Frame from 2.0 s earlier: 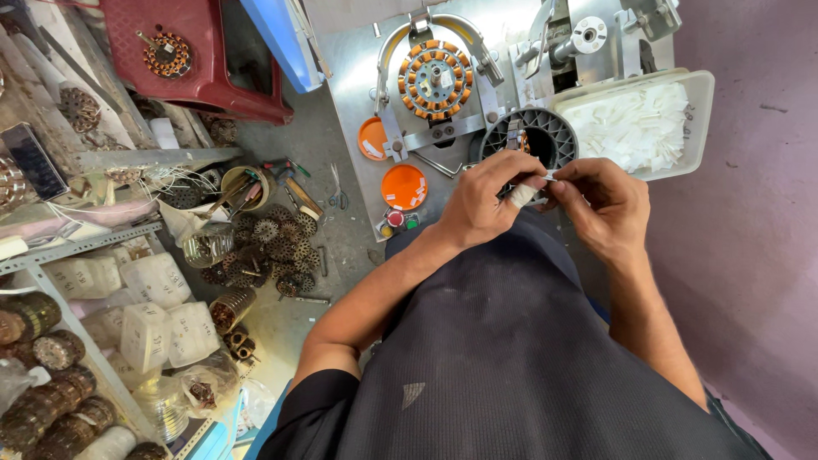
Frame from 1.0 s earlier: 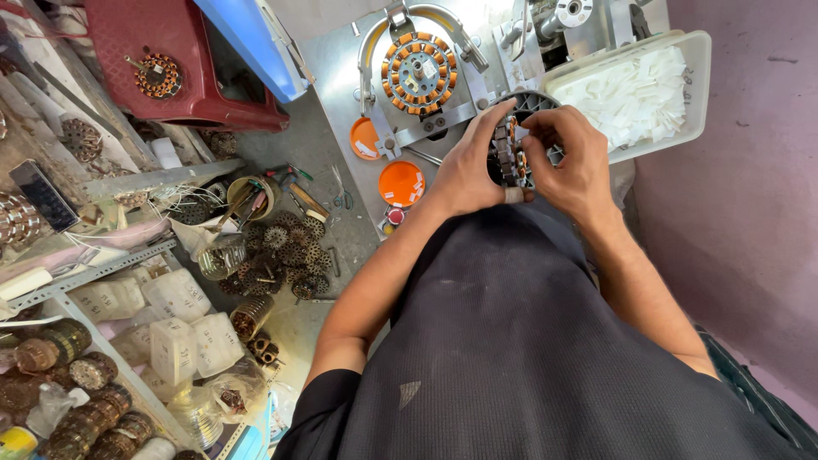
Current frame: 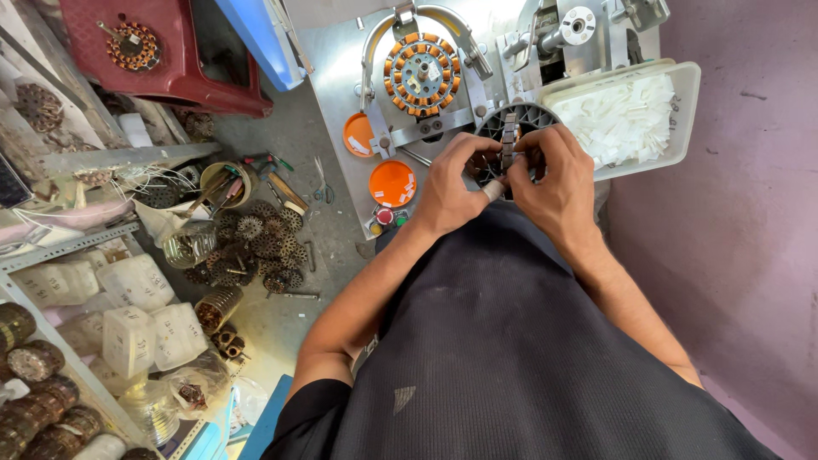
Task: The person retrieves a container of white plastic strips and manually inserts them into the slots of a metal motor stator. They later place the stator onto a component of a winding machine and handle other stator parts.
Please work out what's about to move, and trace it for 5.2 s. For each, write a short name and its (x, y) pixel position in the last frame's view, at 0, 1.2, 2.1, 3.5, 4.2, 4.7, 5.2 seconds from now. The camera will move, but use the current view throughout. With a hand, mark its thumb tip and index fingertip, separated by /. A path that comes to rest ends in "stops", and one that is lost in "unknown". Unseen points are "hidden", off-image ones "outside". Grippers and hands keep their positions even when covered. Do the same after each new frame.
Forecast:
copper-wound stator with shaft: (509, 146) (508, 153) (511, 155) (518, 137) (512, 159) (505, 162) (507, 152)
white plastic strip: hidden hidden hidden (534, 169) (530, 136) (523, 144) (517, 151)
left hand: (504, 181)/(498, 143) (496, 159)/(499, 149) (481, 167)/(487, 147) (525, 178)/(524, 169) (530, 206)/(513, 101) (521, 206)/(515, 125) (502, 179)/(498, 133)
right hand: (521, 153)/(524, 146) (519, 155)/(520, 148) (582, 130)/(586, 121) (542, 177)/(547, 171) (536, 144)/(539, 125) (524, 154)/(521, 139) (521, 156)/(526, 141)

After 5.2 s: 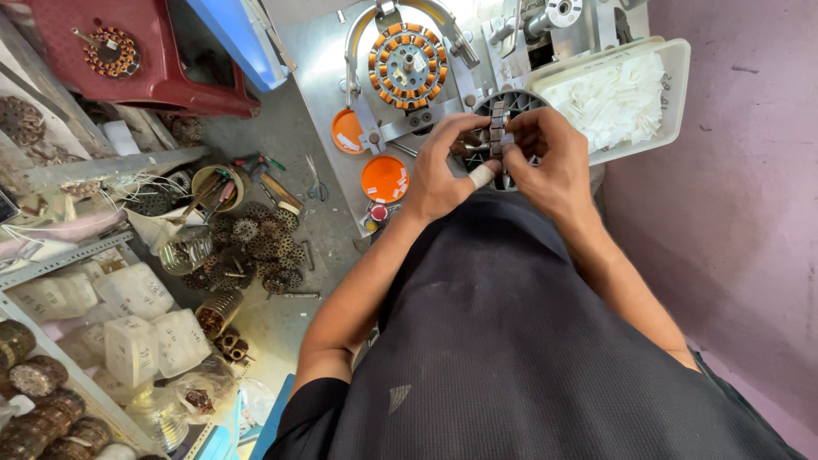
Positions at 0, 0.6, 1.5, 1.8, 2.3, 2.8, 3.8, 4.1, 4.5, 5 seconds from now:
copper-wound stator with shaft: (497, 141) (497, 142) (486, 142) (475, 137) (470, 137) (499, 139) (554, 133) stops
white plastic strip: hidden hidden hidden hidden hidden hidden (581, 145) (562, 146) (540, 134) (538, 135)
left hand: (493, 169)/(486, 122) (494, 160)/(494, 137) (489, 145)/(493, 137) (487, 149)/(483, 143) (480, 164)/(487, 134) (487, 137)/(483, 119) (566, 156)/(581, 125) (551, 146)/(571, 115) (530, 131)/(536, 128) (527, 143)/(525, 131)
right hand: (511, 144)/(516, 128) (519, 140)/(521, 135) (514, 142)/(512, 134) (512, 145)/(508, 135) (578, 121)/(579, 95) (589, 114)/(598, 107) (599, 150)/(598, 144) (597, 114)/(611, 99) (535, 155)/(544, 134) (547, 136)/(549, 131)

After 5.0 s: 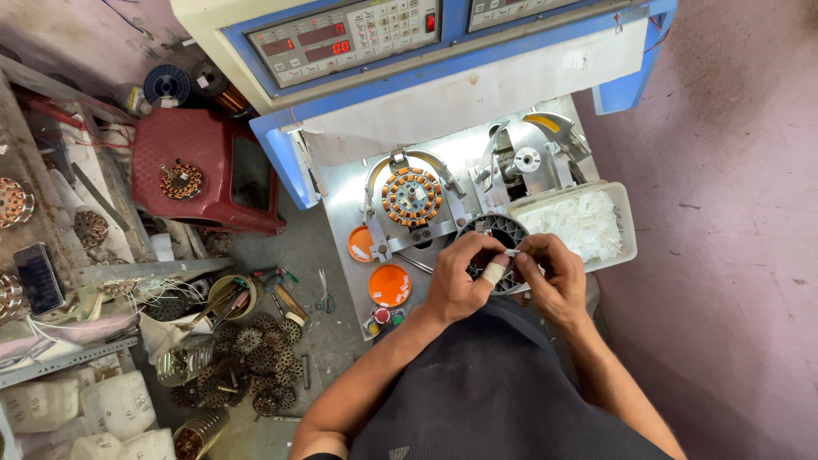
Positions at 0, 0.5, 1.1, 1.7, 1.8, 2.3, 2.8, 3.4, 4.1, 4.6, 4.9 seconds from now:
copper-wound stator with shaft: (484, 231) (484, 231) (487, 249) (492, 257) (489, 258) (478, 248) (478, 250) (465, 248) (457, 251) (483, 248) (490, 235)
left hand: (501, 258)/(499, 249) (495, 260)/(495, 251) (497, 278)/(488, 224) (512, 300)/(497, 232) (508, 298)/(496, 232) (492, 276)/(482, 250) (484, 263)/(484, 252) (483, 259)/(485, 251) (484, 260)/(489, 253) (475, 260)/(480, 252) (501, 263)/(502, 248)
right hand: (520, 255)/(521, 251) (509, 259)/(509, 251) (506, 253)/(507, 238) (504, 254)/(501, 242) (504, 254)/(500, 243) (502, 258)/(505, 242) (508, 256)/(506, 252) (502, 257)/(499, 250) (547, 229)/(549, 220) (558, 237)/(561, 225) (562, 241)/(570, 223)

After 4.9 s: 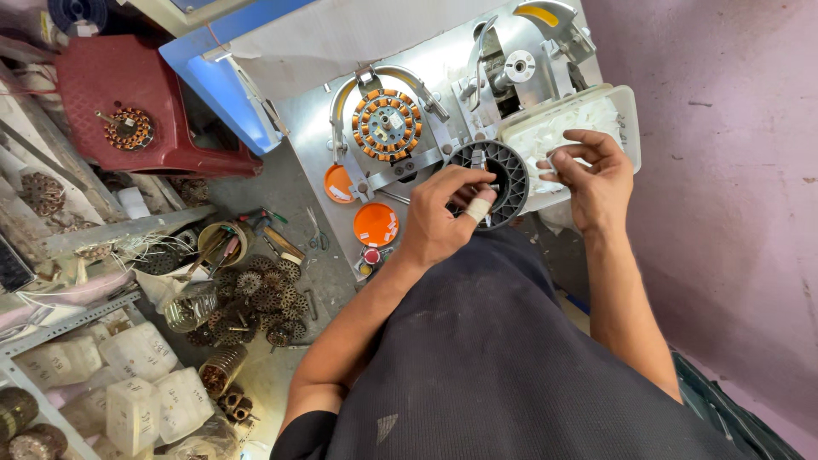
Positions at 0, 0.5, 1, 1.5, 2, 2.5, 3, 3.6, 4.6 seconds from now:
copper-wound stator with shaft: (478, 162) (478, 162) (478, 162) (478, 162) (478, 162) (478, 162) (477, 198) (476, 190) (473, 188)
left hand: (490, 193)/(491, 177) (486, 197)/(493, 181) (481, 192)/(489, 172) (489, 191)/(487, 181) (493, 211)/(490, 203) (492, 207)/(480, 164) (503, 230)/(483, 159) (488, 218)/(478, 161) (476, 205)/(473, 184)
right hand: (558, 158)/(567, 136) (507, 202)/(507, 186) (500, 201)/(504, 189) (507, 190)/(510, 179) (507, 199)/(510, 198) (501, 188)/(501, 171) (495, 182)/(496, 171) (493, 191)/(488, 182) (498, 187)/(498, 182)

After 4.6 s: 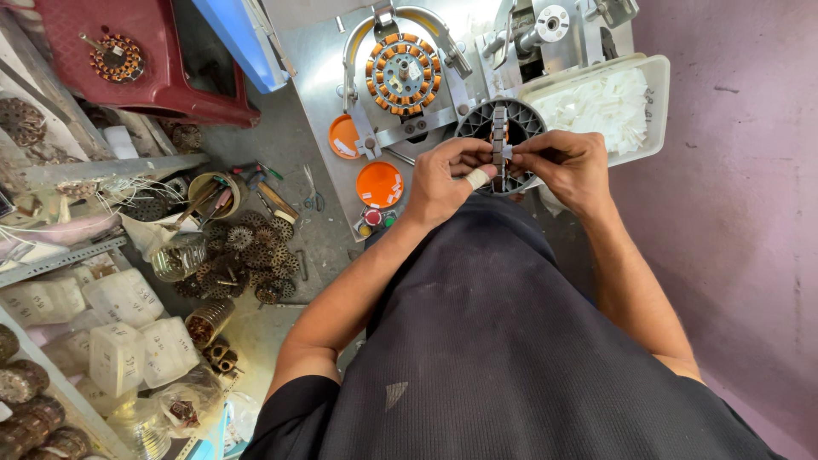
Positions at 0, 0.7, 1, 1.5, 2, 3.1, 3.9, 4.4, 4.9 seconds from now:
copper-wound stator with shaft: (500, 146) (499, 147) (500, 146) (501, 147) (503, 148) (500, 150) (505, 123) stops
left hand: (492, 170)/(491, 148) (488, 166)/(492, 147) (486, 159)/(492, 149) (492, 160)/(495, 152) (492, 162)/(495, 149) (480, 159)/(482, 152) (538, 164)/(542, 139) (533, 172)/(534, 158) (518, 166)/(522, 157)
right hand: (517, 153)/(518, 148) (511, 153)/(511, 145) (514, 156)/(511, 147) (516, 157)/(514, 149) (516, 158)/(518, 150) (561, 127)/(571, 113) (575, 146)/(585, 137) (553, 167)/(556, 160) (537, 170)/(543, 159)

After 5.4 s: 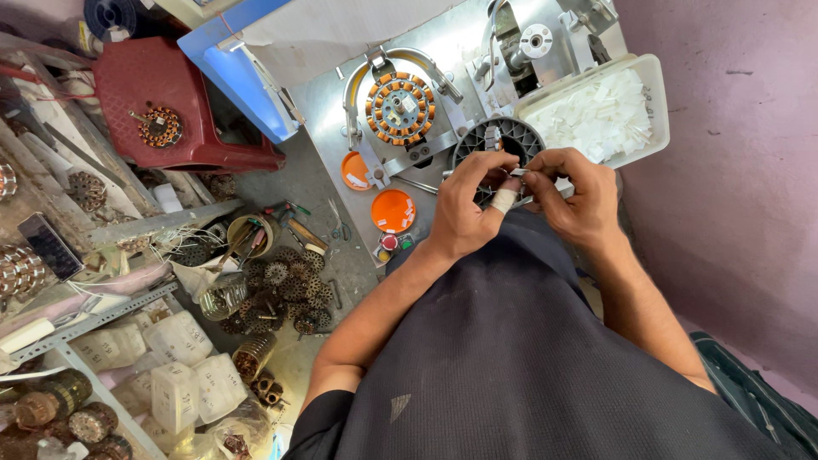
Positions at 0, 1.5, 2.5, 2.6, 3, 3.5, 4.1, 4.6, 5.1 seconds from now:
copper-wound stator with shaft: (493, 141) (495, 166) stops
white plastic strip: (518, 171) (502, 151) (504, 162) (503, 163) (497, 169) hidden hidden hidden hidden
left hand: (510, 183)/(510, 168) (515, 207)/(489, 123) (492, 177)/(487, 163) (491, 178)/(487, 164) (484, 172)/(487, 166) (486, 173)/(487, 164) (485, 173)/(487, 162) (478, 205)/(484, 191) (561, 229)/(534, 182)
right hand: (529, 173)/(534, 167) (509, 154)/(509, 141) (514, 163)/(513, 157) (513, 165)/(511, 160) (508, 167)/(508, 158) (513, 175)/(506, 163) (508, 178)/(505, 156) (516, 306)/(552, 309) (676, 149)/(674, 139)

